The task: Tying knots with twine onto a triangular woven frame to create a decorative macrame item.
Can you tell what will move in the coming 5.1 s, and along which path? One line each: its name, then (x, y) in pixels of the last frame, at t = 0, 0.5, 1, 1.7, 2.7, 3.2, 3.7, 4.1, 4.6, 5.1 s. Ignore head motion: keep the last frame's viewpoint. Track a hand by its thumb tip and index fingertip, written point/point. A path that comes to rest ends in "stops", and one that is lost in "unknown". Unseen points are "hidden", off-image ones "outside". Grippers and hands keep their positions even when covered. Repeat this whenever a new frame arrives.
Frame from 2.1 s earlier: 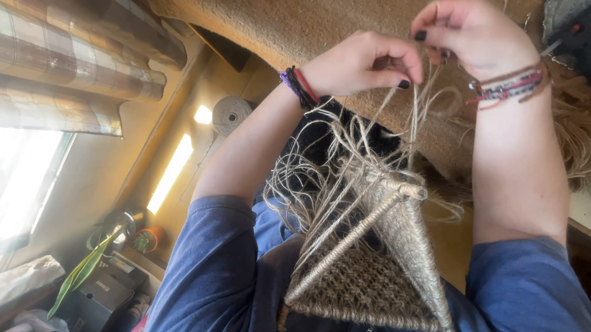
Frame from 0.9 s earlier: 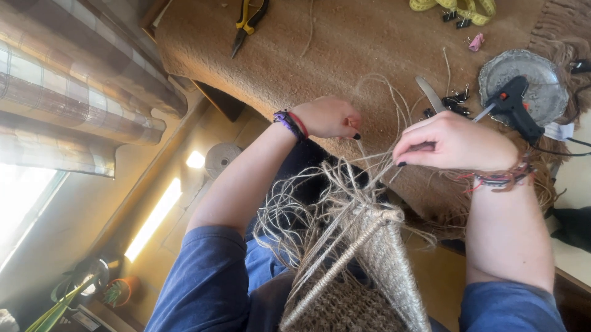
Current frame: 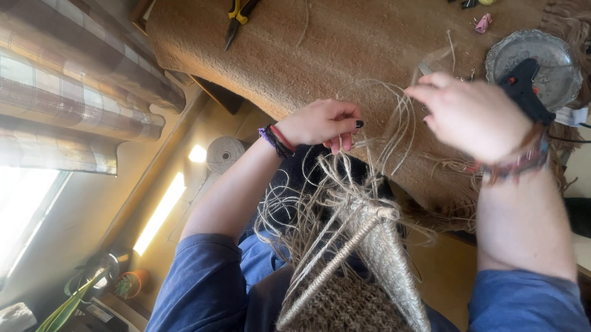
left hand: (359, 126)/(354, 136) (377, 119)/(383, 119) (367, 122)/(371, 120) (358, 118)/(363, 116) (364, 160)/(357, 151) (340, 161)/(345, 139) (345, 161)/(348, 157) (329, 136)/(335, 140) (239, 79)/(240, 79) (356, 162)/(380, 140)
right hand: (424, 111)/(400, 94) (336, 194)/(312, 176) (326, 162)/(325, 154) (375, 151)/(370, 146) (374, 160)/(370, 158) (381, 157)/(380, 159) (385, 156)/(384, 158) (382, 155)/(381, 158) (381, 155)/(384, 158) (383, 157)/(379, 159)

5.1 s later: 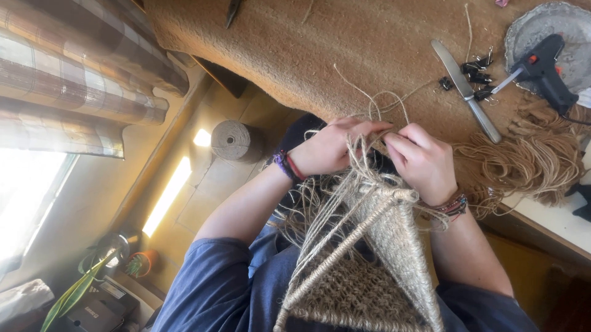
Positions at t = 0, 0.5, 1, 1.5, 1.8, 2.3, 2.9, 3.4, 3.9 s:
left hand: (362, 145)/(389, 122) (293, 160)/(280, 165) (361, 155)/(381, 155) (321, 165)/(345, 153) (351, 136)/(368, 127) (368, 164)/(375, 152) (371, 155)/(377, 143) (366, 143)/(374, 146) (340, 151)/(349, 157)
right hand: (391, 141)/(387, 142) (422, 197)/(412, 199) (388, 126)/(382, 125) (361, 165)/(354, 170) (345, 174)/(346, 174) (371, 166)/(381, 164) (380, 159)/(371, 149) (374, 163)/(369, 155) (419, 192)/(412, 195)

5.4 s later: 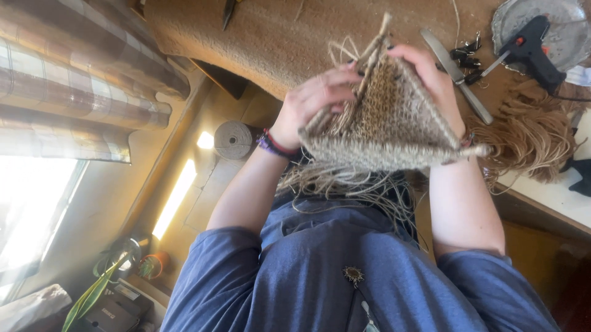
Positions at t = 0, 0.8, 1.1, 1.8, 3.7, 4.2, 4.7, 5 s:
triangular macrame frame with twine strands: (377, 124) (361, 111) (367, 106) (377, 98) (361, 107) (330, 118) (355, 18) outside
left hand: (343, 110)/(355, 100) (338, 55)/(341, 56) (336, 70)/(335, 45) (308, 144)/(317, 129) (308, 138)/(317, 139) (291, 155)/(299, 154) (307, 62)/(316, 66) (322, 36)/(330, 50)
right hand: (384, 92)/(390, 55) (384, 40)/(385, 9) (392, 38)/(390, 11) (444, 84)/(436, 63) unknown

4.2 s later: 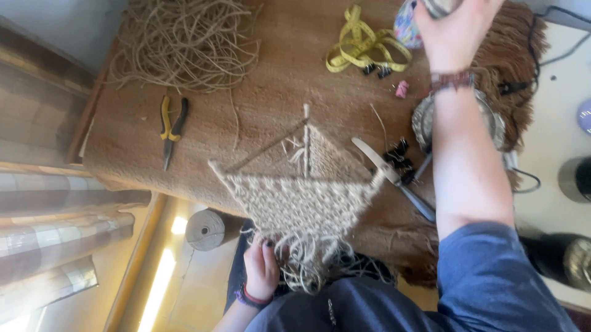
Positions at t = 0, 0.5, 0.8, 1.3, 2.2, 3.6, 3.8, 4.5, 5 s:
triangular macrame frame with twine strands: (300, 198) (309, 114) (319, 93) (319, 108) (325, 105) (310, 112) (306, 112) (302, 122) (305, 114)
colorful patterned tin with silver lid: (422, 51) (405, 90) (404, 79) (401, 96) (411, 92) (394, 97) (389, 101) (384, 103) (384, 95)
left hand: (264, 243)/(274, 238) (269, 157)/(279, 157) (280, 134)/(289, 144) (280, 156)/(288, 168) (284, 156)/(293, 165) (279, 159)/(286, 162) (275, 160)/(279, 166) (271, 160)/(279, 159) (278, 169)/(279, 159)

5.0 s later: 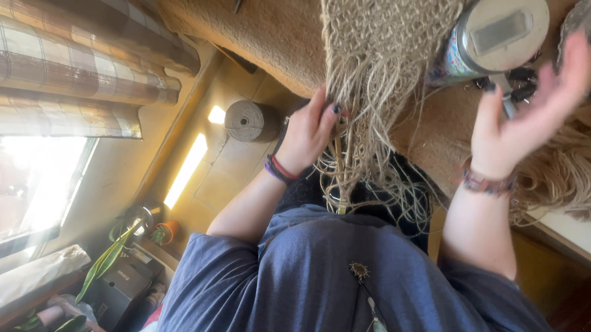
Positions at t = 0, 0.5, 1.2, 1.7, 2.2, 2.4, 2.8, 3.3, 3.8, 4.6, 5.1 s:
triangular macrame frame with twine strands: (383, 46) (387, 32) (390, 28) (393, 29) (392, 29) (393, 30) (390, 27) (388, 30) (391, 31) (394, 26) (394, 24)
left hand: (335, 108)/(337, 97) (339, 159)/(334, 162) (348, 85)/(349, 82) (349, 96)/(344, 91) (328, 93)/(343, 84) (325, 99)/(340, 91) (323, 139)/(341, 138) (321, 156)/(315, 151) (332, 162)/(335, 161) (321, 87)/(322, 92) (356, 129)/(347, 128)
right hand: (490, 83)/(564, 51) (347, 143)/(362, 94) (360, 151)/(348, 139) (402, 130)/(392, 131) (336, 122)/(333, 105) (336, 137)/(347, 116) (367, 176)/(386, 167) (411, 185)/(404, 166) (353, 115)/(351, 108) (350, 108)/(351, 101) (350, 105)/(345, 113)

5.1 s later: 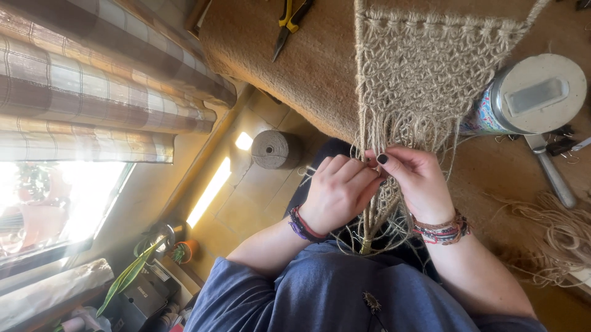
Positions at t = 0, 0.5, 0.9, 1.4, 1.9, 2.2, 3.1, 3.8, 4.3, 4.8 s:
left hand: (381, 180)/(372, 177) (351, 145)/(364, 151) (363, 148)/(375, 143) (363, 153)/(373, 150) (370, 157)/(376, 156) (362, 149)/(353, 139) (341, 148)/(342, 138) (345, 164)/(342, 151) (368, 170)/(362, 150) (364, 167)/(343, 127)
right hand: (376, 155)/(371, 162) (372, 162)/(371, 170) (382, 160)/(374, 163) (373, 171)/(361, 173) (384, 156)/(373, 144) (376, 152)/(375, 147) (392, 150)/(391, 147) (378, 167)/(371, 158) (367, 183)/(371, 181) (435, 126)/(433, 133)

